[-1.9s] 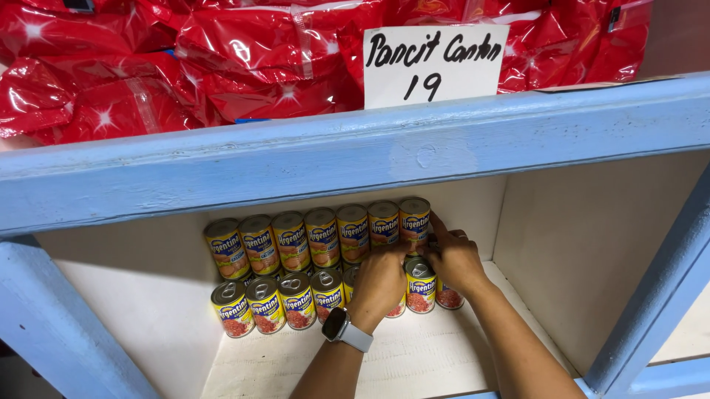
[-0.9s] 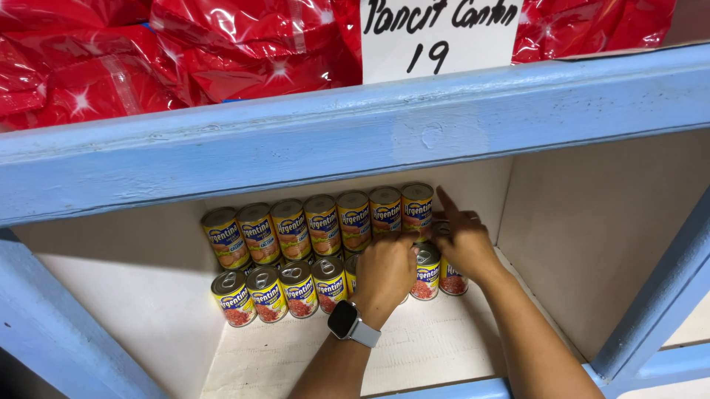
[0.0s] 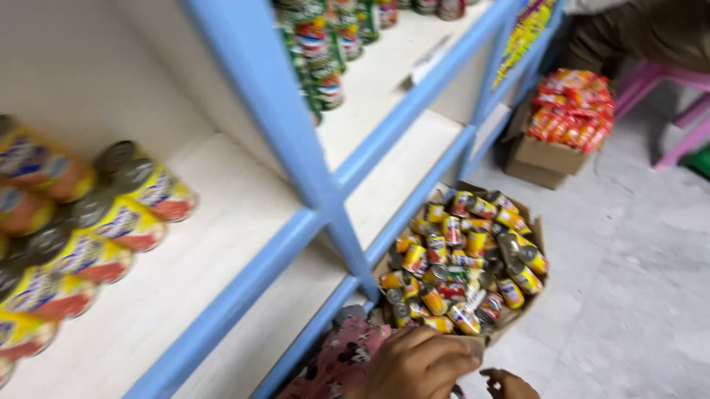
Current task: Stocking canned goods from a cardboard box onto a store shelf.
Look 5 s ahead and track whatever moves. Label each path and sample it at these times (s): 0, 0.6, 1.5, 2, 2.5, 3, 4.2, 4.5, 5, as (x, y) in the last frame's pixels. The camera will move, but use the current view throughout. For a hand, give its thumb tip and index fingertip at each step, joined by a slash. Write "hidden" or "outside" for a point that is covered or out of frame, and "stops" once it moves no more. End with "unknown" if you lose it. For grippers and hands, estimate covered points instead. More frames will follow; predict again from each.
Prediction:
yellow Argentina corned beef can: (437, 248) (437, 248) (455, 244) (414, 264) (327, 305) outside outside outside outside
left hand: (453, 374)/(468, 366) (469, 347)/(469, 339) (459, 322)/(460, 316) unknown
right hand: (492, 386)/(485, 373) (461, 315)/(460, 310) (449, 251)/(462, 251) unknown

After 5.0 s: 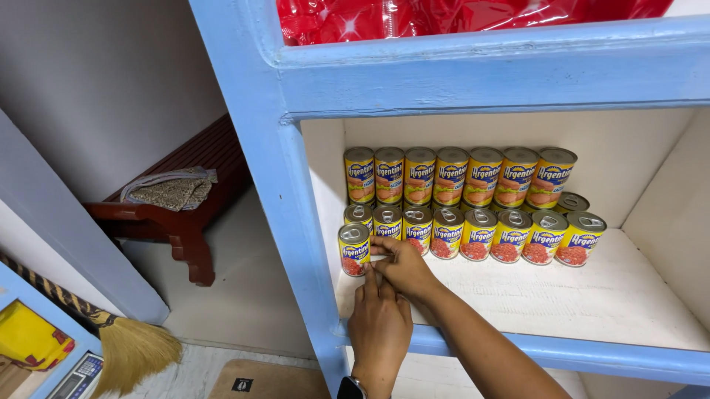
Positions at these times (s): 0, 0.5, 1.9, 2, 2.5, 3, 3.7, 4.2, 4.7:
left hand: (399, 297)/(382, 274) (404, 295)/(387, 272) outside outside outside outside outside outside outside
right hand: (377, 266)/(368, 240) (368, 249)/(360, 232) outside outside outside outside outside outside outside

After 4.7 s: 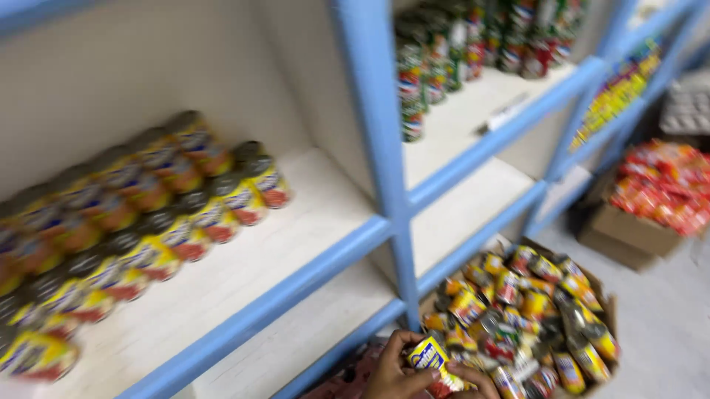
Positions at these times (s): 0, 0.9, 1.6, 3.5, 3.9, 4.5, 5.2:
yellow Argentina corned beef can: (433, 366) (105, 340) (100, 330) (58, 325) (70, 327) stops
yellow-orange Argentina can: (485, 326) (485, 326) (485, 326) (485, 326) (485, 326) (485, 326) (502, 323)
left hand: (434, 371)/(424, 340) (36, 398)/(26, 349) (11, 362)/(3, 336) (71, 375)/(47, 348) outside (474, 383)/(469, 367) (478, 377)/(477, 363)
right hand: (450, 392)/(456, 376) outside/(54, 352) (78, 379)/(63, 326) (364, 396)/(350, 385) outside (484, 376)/(486, 371) (488, 336)/(498, 320)

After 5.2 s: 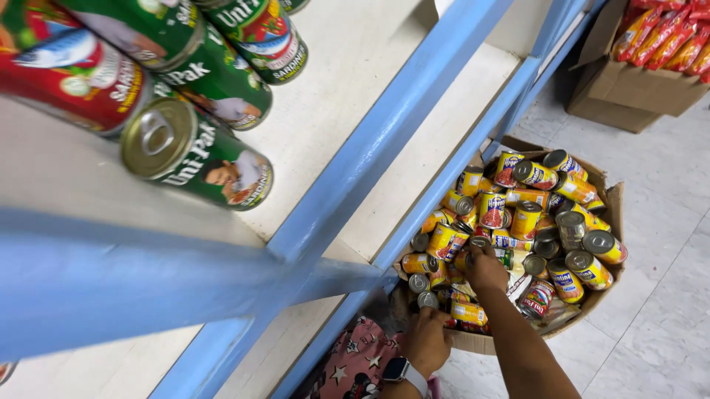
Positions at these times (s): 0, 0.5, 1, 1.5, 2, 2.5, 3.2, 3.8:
yellow-orange Argentina can: (475, 248) (469, 308) (299, 333) outside outside outside outside outside
left hand: (450, 339)/(448, 321) (449, 311)/(439, 292) unknown
right hand: (459, 269)/(469, 248) (488, 279)/(485, 257) (301, 324)/(294, 283) outside outside outside outside outside

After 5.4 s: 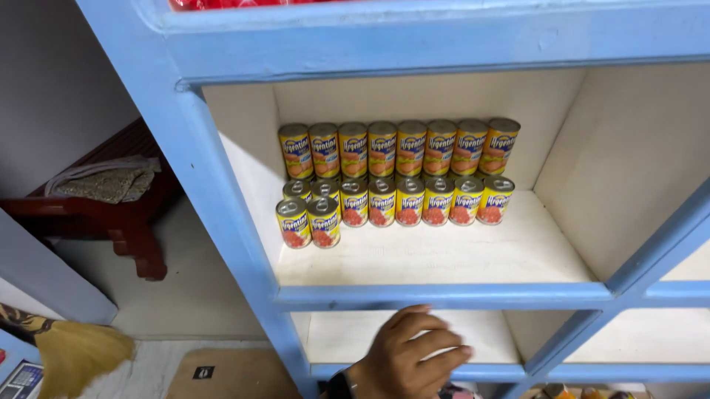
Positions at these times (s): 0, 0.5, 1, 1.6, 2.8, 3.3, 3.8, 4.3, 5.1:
yellow Argentina corned beef can: hidden outside outside outside outside outside (508, 309) (364, 237) (351, 231)
left hand: (452, 362)/(467, 350) outside/(403, 398) outside outside outside outside (494, 324)/(519, 277) (372, 256)/(350, 214) (345, 254)/(328, 217)

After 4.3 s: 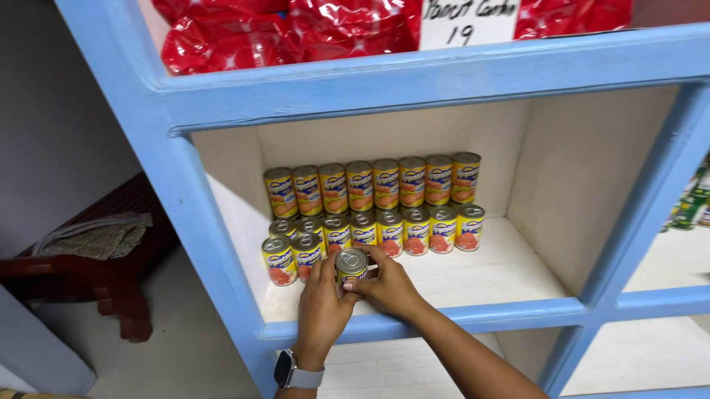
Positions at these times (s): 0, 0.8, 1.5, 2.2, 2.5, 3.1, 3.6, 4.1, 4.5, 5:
yellow Argentina corned beef can: (351, 272) (338, 267) (337, 255) stops
left hand: (357, 288)/(335, 250) (333, 288)/(316, 253) (338, 285)/(324, 252) (347, 285)/(335, 260) (351, 290)/(350, 276) outside outside outside outside outside
right hand: (348, 287)/(356, 249) (357, 280)/(352, 256) (354, 281)/(351, 246) (423, 339)/(420, 313) outside outside outside outside outside outside

